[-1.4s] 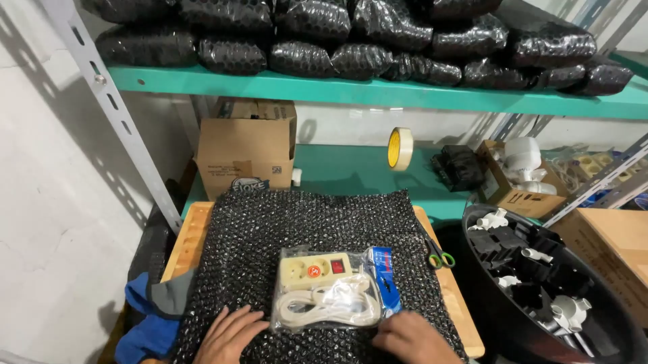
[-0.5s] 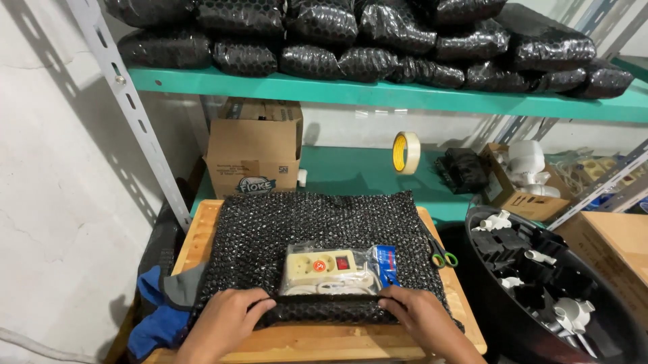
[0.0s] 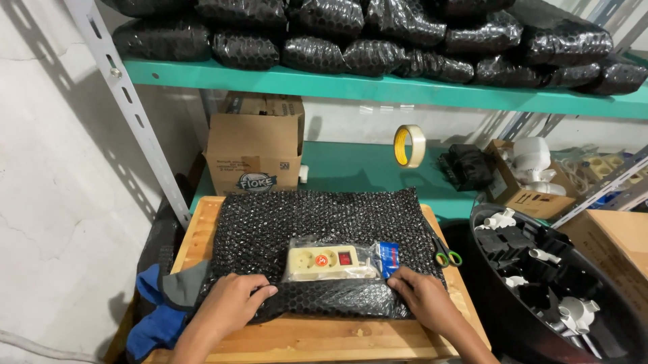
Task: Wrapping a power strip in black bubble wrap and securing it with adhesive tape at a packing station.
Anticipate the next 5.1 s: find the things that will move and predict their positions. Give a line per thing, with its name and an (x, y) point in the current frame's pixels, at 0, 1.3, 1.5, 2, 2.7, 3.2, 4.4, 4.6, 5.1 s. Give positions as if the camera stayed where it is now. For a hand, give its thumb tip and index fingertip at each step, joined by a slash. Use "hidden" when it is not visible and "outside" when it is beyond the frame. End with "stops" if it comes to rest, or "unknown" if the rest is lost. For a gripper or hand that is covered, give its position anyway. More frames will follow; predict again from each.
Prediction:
cream power strip in clear packaging: (338, 263) (327, 268) (327, 270) (327, 270) (328, 271) (329, 270) (336, 268) (336, 269) (341, 276)
left hand: (275, 288)/(254, 304) (277, 292)/(268, 306) (274, 293)/(237, 299) (305, 296)/(294, 296) (321, 313)/(304, 295) (317, 304)/(300, 304) (315, 294)/(299, 296) stops
right hand: (392, 282)/(396, 291) (346, 315)/(338, 257) (345, 312)/(339, 257) (346, 308)/(339, 255) (347, 305)/(340, 255) (348, 306)/(339, 255) (348, 328)/(353, 305) (348, 330)/(347, 303) (352, 329)/(341, 308)

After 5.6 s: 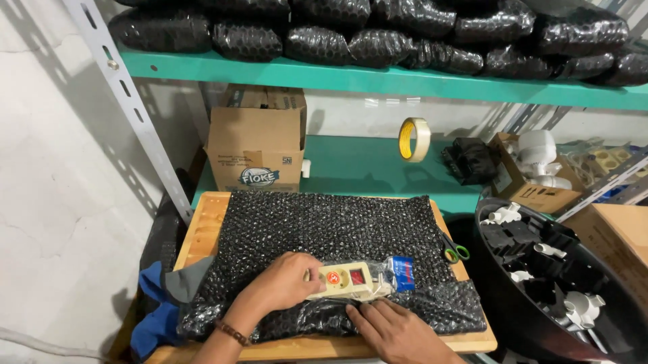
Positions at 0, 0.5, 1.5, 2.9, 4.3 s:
black bubble wrap sheet: (328, 263) (329, 262) (335, 271) (341, 252) (338, 255)
left hand: (324, 287)/(309, 292) (324, 341)/(330, 313) (325, 327)/(338, 296) (318, 233)/(313, 241) (344, 292)/(334, 234)
right hand: (365, 330)/(349, 307) (367, 321)/(347, 298) (379, 325)/(358, 290) (379, 294)/(369, 235) (366, 236)/(364, 235)

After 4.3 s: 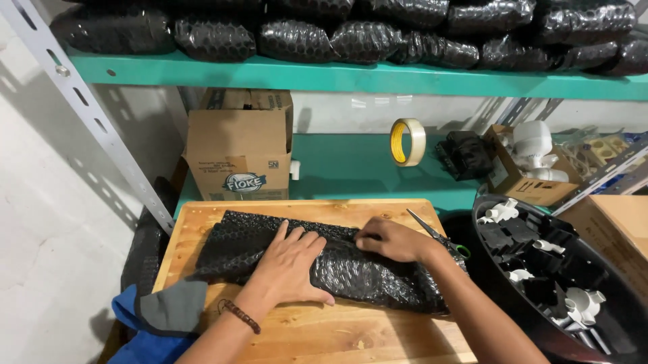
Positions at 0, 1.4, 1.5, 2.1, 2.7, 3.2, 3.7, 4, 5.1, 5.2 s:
black bubble wrap sheet: (329, 265) (332, 268) (331, 268) (329, 270) (326, 270) (319, 271) (318, 272) (319, 270) (324, 263) (325, 265)
left hand: (336, 306)/(324, 243) (337, 313)/(326, 251) (337, 314)/(324, 253) (332, 312)/(316, 257) (334, 310)/(314, 252) (313, 298)/(305, 239) (234, 251)/(212, 238) (223, 242)/(215, 257) (207, 257)/(207, 260) (204, 255)/(206, 253)
right hand: (358, 243)/(355, 241) (360, 246)/(339, 242) (355, 248)/(338, 243) (374, 246)/(371, 246) (357, 270)/(360, 235) (323, 304)/(322, 246) (323, 303)/(320, 246) (324, 302)/(320, 246) (330, 297)/(330, 244) (331, 297)/(331, 246)

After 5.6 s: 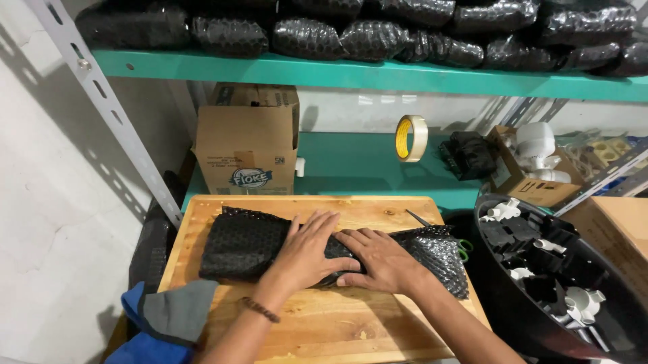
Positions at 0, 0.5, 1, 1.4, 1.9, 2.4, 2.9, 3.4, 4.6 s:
left hand: (362, 267)/(339, 218) (340, 243)/(331, 212) (341, 242)/(336, 218) (340, 241)/(341, 237) (347, 253)/(341, 239) (361, 289)/(341, 239) (360, 289)/(350, 236) (357, 243)/(346, 234) (338, 237)/(334, 238)
right hand: (335, 284)/(335, 238) (357, 233)/(350, 228) (352, 229)/(353, 233) (358, 238)/(357, 237) (360, 249)/(358, 241) (361, 239)/(360, 242) (355, 234)/(345, 229) (350, 218)/(356, 226) (359, 247)/(359, 239)

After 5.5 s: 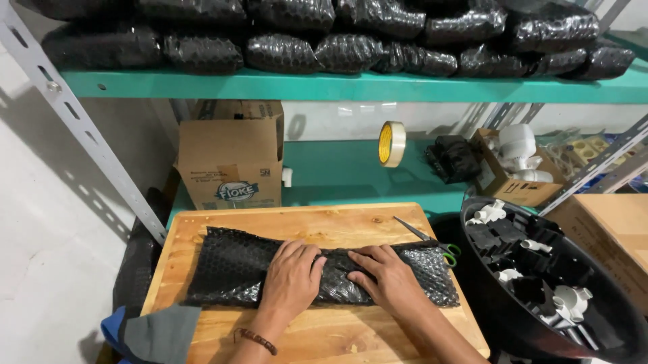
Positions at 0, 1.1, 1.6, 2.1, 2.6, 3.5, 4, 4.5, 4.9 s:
strip of clear adhesive tape: hidden (324, 96) (329, 95) (348, 235) (349, 247) (343, 247) (335, 256) stops
right hand: (350, 275)/(350, 251) (323, 108)/(325, 117) (329, 111)/(331, 117) (346, 226)/(361, 236) (348, 233)/(355, 238) (346, 235)/(353, 234) (334, 251)/(342, 243) (343, 248)/(342, 244) (345, 250)/(348, 243)

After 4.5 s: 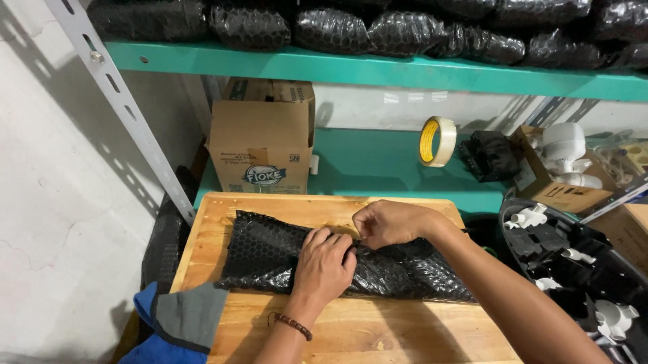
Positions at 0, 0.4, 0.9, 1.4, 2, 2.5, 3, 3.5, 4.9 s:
left hand: (352, 250)/(349, 248) (352, 250)/(351, 242) (353, 249)/(350, 245) (354, 249)/(350, 245) (354, 250)/(350, 243) (353, 250)/(350, 245) (354, 250)/(351, 243) (353, 250)/(350, 244) (331, 232)/(334, 232)
right hand: (372, 244)/(373, 240) (375, 246)/(379, 239) (370, 248)/(379, 235) (368, 247)/(373, 236) (366, 227)/(371, 233) (372, 232)/(370, 234) (360, 230)/(368, 234) (358, 238)/(365, 240) (395, 283)/(387, 264)

